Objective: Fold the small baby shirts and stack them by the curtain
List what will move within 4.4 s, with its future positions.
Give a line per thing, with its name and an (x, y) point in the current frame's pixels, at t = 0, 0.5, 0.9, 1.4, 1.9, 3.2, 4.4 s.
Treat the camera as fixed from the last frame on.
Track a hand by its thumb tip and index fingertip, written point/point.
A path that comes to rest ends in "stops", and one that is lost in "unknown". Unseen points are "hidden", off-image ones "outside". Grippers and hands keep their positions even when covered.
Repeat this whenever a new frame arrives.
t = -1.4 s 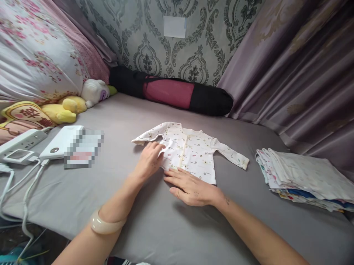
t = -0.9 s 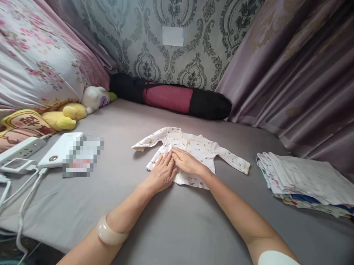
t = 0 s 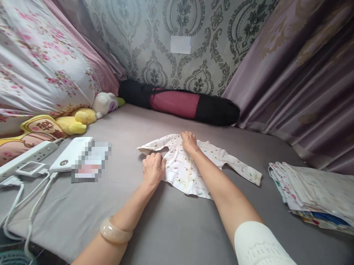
left hand: (164, 159)/(163, 159) (162, 159)/(161, 162) (164, 160)/(163, 160) (192, 180)/(194, 170) (194, 182)/(194, 169) (195, 185)/(194, 170) (197, 172)/(197, 169)
right hand: (186, 138)/(180, 136) (186, 137)/(181, 134) (193, 144)/(188, 138) (199, 152)/(203, 147) (200, 146)/(205, 142) (201, 154)/(202, 148) (228, 156)/(222, 153)

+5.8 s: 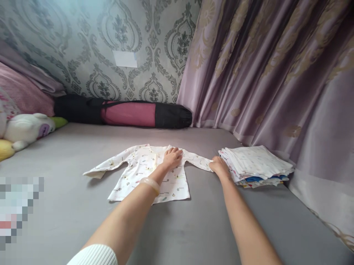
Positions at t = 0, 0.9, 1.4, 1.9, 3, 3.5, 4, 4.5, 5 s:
left hand: (180, 156)/(183, 152) (187, 164)/(182, 150) (183, 164)/(181, 152) unknown
right hand: (214, 165)/(211, 162) (206, 137)/(206, 136) (180, 134)/(178, 134) (172, 138)/(170, 138) (158, 147)/(158, 147) (165, 149)/(162, 147) (156, 155)/(162, 150) (164, 154)/(173, 150) (171, 153)/(178, 148)

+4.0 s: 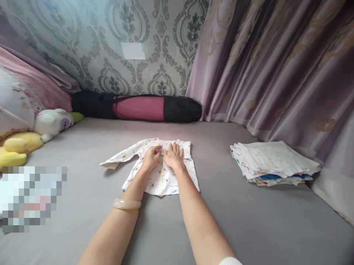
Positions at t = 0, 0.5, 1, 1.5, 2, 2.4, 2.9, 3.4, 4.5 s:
left hand: (160, 151)/(163, 147) (160, 152)/(163, 148) (163, 150)/(165, 144) (172, 151)/(169, 144) (168, 148)/(166, 142) (168, 151)/(167, 145) (159, 143)/(161, 140) (159, 143)/(162, 141) (171, 152)/(169, 146)
right hand: (166, 149)/(171, 144) (174, 149)/(182, 144) (181, 147)/(188, 142) (180, 148)/(187, 144) (178, 147)/(185, 142) (173, 148)/(179, 143) (164, 149)/(167, 142) (161, 153)/(162, 144) (179, 148)/(185, 143)

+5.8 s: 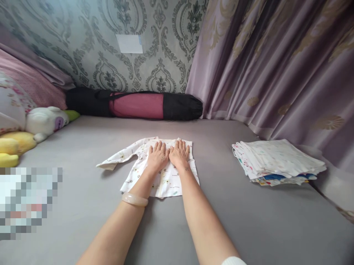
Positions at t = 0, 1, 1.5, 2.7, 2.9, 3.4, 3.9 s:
left hand: (168, 150)/(165, 144) (120, 159)/(119, 164) (114, 154)/(111, 158) (109, 142)/(106, 146) (109, 142)/(106, 145) (106, 142)/(105, 135) (115, 137)/(116, 127)
right hand: (172, 147)/(177, 141) (168, 146)/(171, 139) (166, 147)/(165, 140) (148, 145)/(152, 139) (148, 145)/(152, 138) (143, 155)/(147, 145) (139, 152)/(147, 143)

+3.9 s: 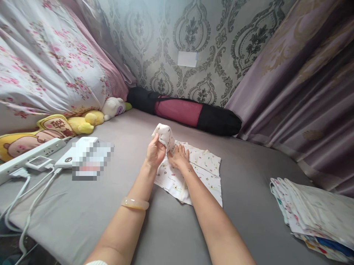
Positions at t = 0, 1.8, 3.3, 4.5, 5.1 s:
left hand: (158, 133)/(161, 126) (182, 160)/(183, 155) (187, 150)/(184, 145) (190, 159)/(191, 152) (189, 157)/(189, 149)
right hand: (169, 152)/(177, 146) (202, 157)/(199, 152) (192, 156)/(196, 152) (194, 159)/(193, 152) (198, 159)/(202, 153)

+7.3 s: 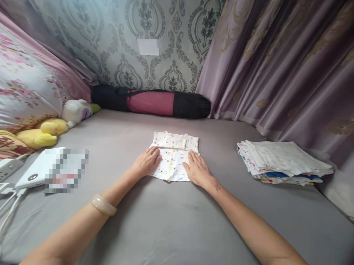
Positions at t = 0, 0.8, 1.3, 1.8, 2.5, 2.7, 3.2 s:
left hand: (161, 157)/(161, 153) (160, 157)/(160, 149) (150, 156)/(146, 147) (151, 172)/(151, 163) (146, 168)/(153, 167) (144, 169)/(151, 167) (144, 166)/(150, 163)
right hand: (185, 163)/(189, 153) (187, 161)/(190, 152) (200, 162)/(199, 154) (199, 179)/(194, 169) (200, 176)/(188, 172) (204, 176)/(191, 173) (208, 174)/(194, 167)

